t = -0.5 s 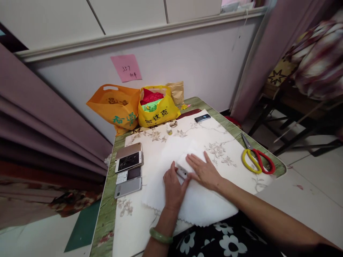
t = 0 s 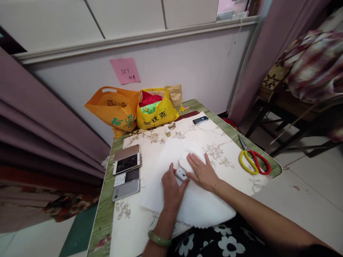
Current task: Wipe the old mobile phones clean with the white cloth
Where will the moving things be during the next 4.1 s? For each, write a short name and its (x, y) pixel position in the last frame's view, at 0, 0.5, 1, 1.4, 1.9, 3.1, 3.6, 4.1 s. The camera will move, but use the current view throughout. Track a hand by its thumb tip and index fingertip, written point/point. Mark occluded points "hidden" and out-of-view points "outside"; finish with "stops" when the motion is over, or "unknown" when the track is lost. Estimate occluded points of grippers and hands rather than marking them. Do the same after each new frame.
small white smartphone: (183, 171) (183, 171) (185, 166) (185, 166) (186, 167) (185, 167) (178, 154) (180, 154)
white cloth: (202, 194) (201, 194) (201, 190) (199, 191) (201, 193) (201, 193) (194, 188) (195, 178)
left hand: (185, 178)/(173, 164) (187, 179)/(173, 165) (184, 177)/(178, 171) (181, 176)/(180, 175) (184, 178)/(176, 167) (180, 178)/(176, 168) (169, 158)/(164, 153) (175, 151)/(175, 146)
right hand: (185, 182)/(183, 162) (188, 174)/(185, 159) (203, 157)/(199, 151) (188, 169)/(180, 161) (201, 152)/(198, 147) (196, 157)/(192, 154) (190, 151)/(190, 155) (191, 147)/(191, 153)

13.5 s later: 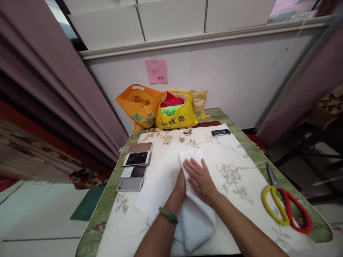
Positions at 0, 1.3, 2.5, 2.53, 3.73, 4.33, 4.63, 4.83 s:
small white smartphone: hidden (185, 169) hidden hidden (196, 162) (191, 159) (188, 155) (195, 158)
right hand: (190, 178)/(184, 165) (213, 161)/(209, 164) (187, 181)/(181, 166) (187, 180)/(182, 165) (203, 161)/(200, 162) (197, 166)/(200, 173) (197, 166)/(199, 173) (206, 161)/(202, 164)

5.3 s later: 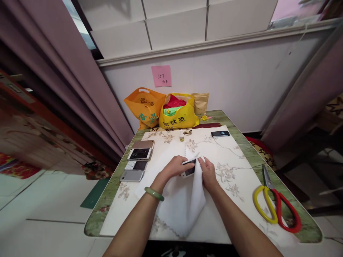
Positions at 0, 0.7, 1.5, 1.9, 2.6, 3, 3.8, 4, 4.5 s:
small white smartphone: (189, 166) (193, 159) (193, 160) (191, 168) (182, 156) (188, 166) (183, 153) (186, 160) (187, 161)
left hand: (194, 165)/(188, 170) (192, 152)/(189, 162) (193, 156)/(190, 164) (194, 173)/(189, 175) (187, 159)/(184, 159) (191, 174)/(189, 168) (179, 154)/(177, 156) (181, 155)/(181, 160) (186, 155)/(184, 160)
right hand: (199, 159)/(196, 160) (201, 157)/(199, 162) (199, 158)/(197, 161) (199, 158)/(198, 162) (192, 162)/(191, 163) (192, 164)/(191, 165) (200, 158)/(197, 160) (203, 156)/(197, 160) (198, 157)/(196, 163)

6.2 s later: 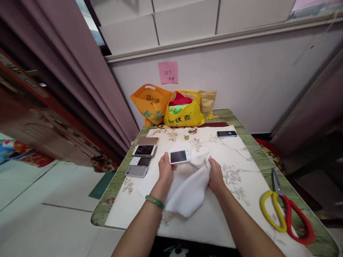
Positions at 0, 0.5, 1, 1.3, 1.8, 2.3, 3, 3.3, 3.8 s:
small white smartphone: (178, 156) (184, 165) (188, 167) (187, 167) (179, 169) (184, 168) (180, 172) (186, 168) (186, 168)
white cloth: (190, 187) (194, 192) (194, 193) (196, 193) (185, 191) (189, 192) (187, 196) (190, 192) (188, 192)
left hand: (167, 150)/(170, 157) (176, 163)/(178, 165) (183, 177)/(180, 164) (182, 177)/(179, 167) (182, 177)/(179, 168) stops
right hand: (209, 158)/(205, 160) (235, 168)/(233, 166) (217, 157)/(222, 165) (223, 164)/(223, 169) (192, 162)/(192, 161) (187, 173)/(189, 161) (183, 181)/(181, 169) (198, 173)/(199, 164) (192, 175)/(194, 164)

